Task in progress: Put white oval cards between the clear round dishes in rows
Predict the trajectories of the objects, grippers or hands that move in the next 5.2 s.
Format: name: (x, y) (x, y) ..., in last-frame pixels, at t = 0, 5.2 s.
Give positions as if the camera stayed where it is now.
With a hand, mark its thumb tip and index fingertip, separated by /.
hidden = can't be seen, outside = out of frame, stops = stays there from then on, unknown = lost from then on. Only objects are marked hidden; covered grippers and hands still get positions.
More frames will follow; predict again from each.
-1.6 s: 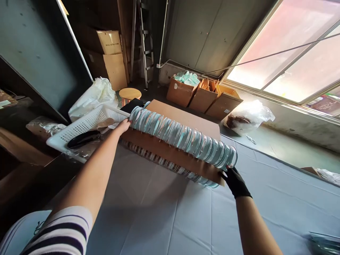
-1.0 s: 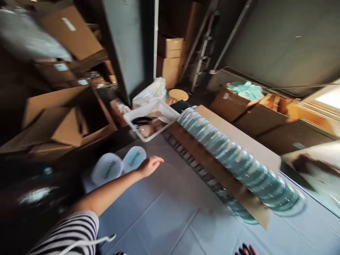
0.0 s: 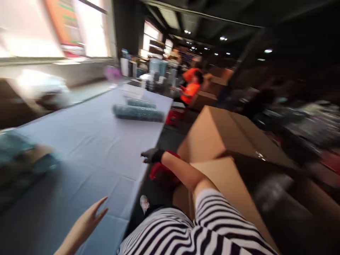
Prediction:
left hand: (108, 209)/(111, 199) (148, 82)/(148, 86)

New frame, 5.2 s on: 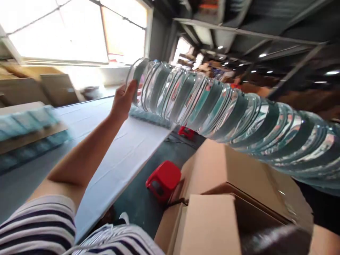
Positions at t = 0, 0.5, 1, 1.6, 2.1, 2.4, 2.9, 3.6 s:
long row of clear round dishes: (228, 115) (84, 163) (94, 181) (92, 172) stops
left hand: (132, 81)/(137, 86) outside outside outside outside outside outside outside

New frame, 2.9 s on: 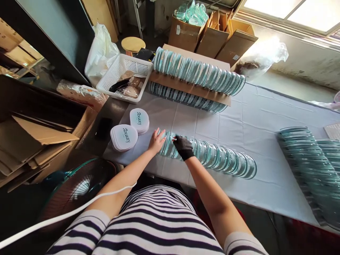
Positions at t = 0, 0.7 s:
right hand: (171, 142)/(172, 142) (170, 148)/(171, 149)

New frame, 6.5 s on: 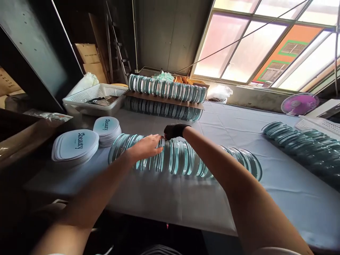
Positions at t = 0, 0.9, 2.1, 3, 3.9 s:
left hand: (164, 146)/(164, 140) (162, 147)/(162, 138) (171, 155)/(173, 140) (175, 149)/(176, 143) (194, 158)/(192, 143)
right hand: (167, 139)/(167, 138) (166, 178)/(165, 178) (164, 178)/(163, 177) (179, 142)/(180, 142) (195, 144)/(194, 143)

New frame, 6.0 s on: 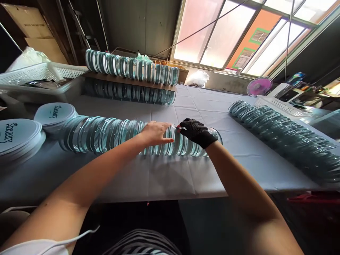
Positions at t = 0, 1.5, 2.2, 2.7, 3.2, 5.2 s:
left hand: (173, 140)/(172, 125) (174, 140)/(174, 127) (172, 139)/(172, 126) (185, 144)/(186, 126) (184, 146)/(185, 128) (193, 144)/(192, 127)
right hand: (179, 130)/(178, 128) (177, 158)/(178, 160) (171, 162)/(170, 162) (189, 128)/(189, 129) (188, 128)/(185, 129) (201, 133)/(201, 134)

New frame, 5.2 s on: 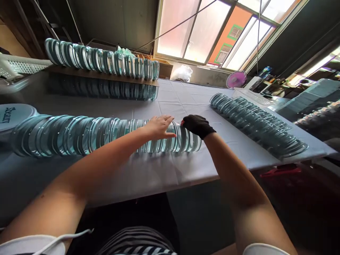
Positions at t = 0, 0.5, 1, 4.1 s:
left hand: (174, 137)/(174, 121) (178, 137)/(177, 123) (176, 139)/(175, 125) (189, 135)/(189, 123)

